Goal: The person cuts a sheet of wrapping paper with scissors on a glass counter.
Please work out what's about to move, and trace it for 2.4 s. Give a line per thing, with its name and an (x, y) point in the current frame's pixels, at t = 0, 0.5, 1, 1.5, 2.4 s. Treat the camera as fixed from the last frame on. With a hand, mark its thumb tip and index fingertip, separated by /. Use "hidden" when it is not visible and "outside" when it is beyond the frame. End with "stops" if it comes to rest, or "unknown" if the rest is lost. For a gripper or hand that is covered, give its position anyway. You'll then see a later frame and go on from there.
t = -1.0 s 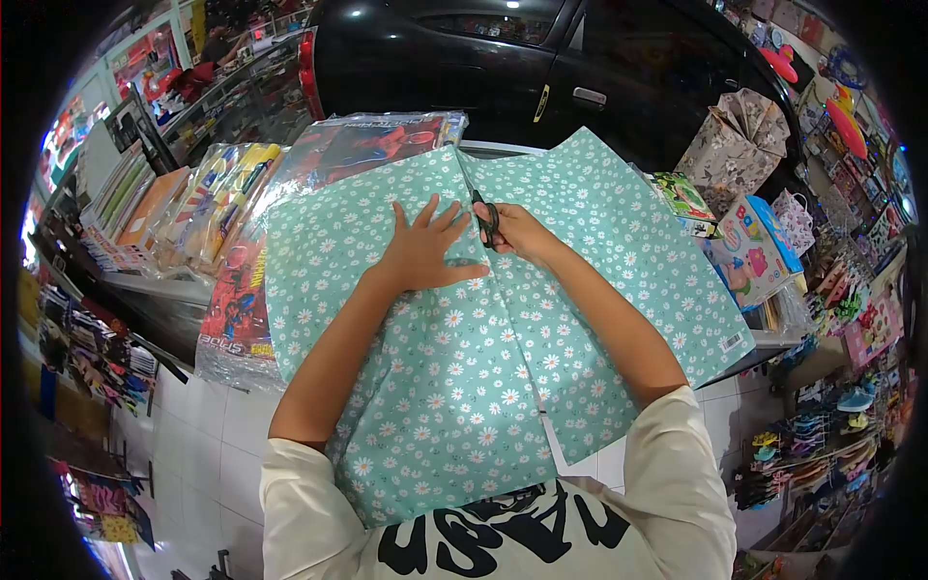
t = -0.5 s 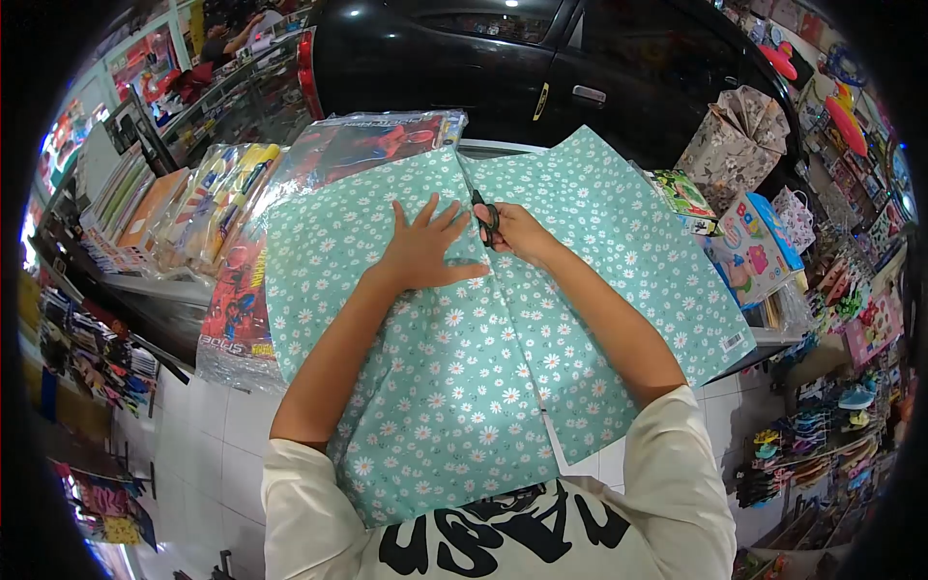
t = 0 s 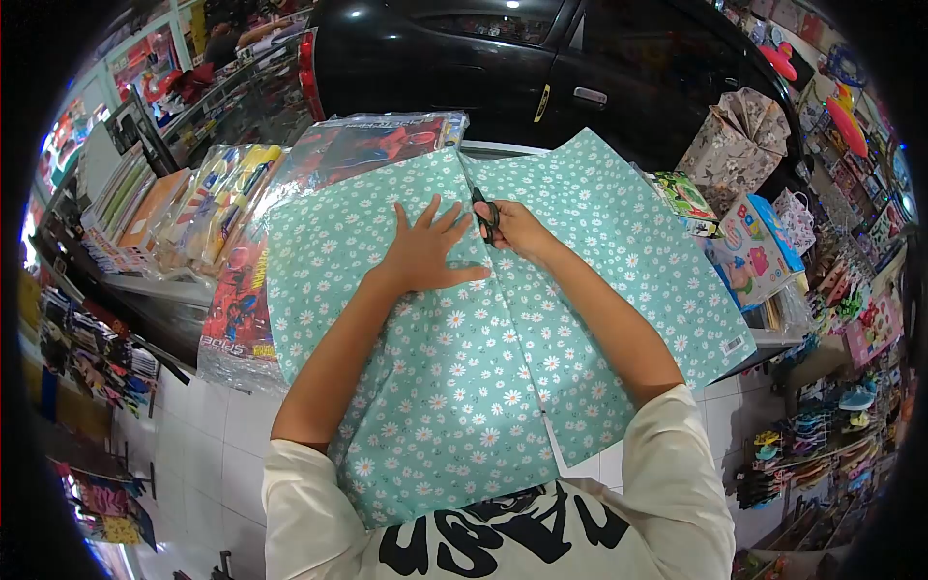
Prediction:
black-handled scissors: (481, 207) (478, 203) (475, 197) (472, 192) (469, 186)
right hand: (475, 202)/(477, 223) (471, 197)/(474, 217) (465, 191)/(472, 213) (464, 189)/(465, 208) (463, 188)/(459, 202)

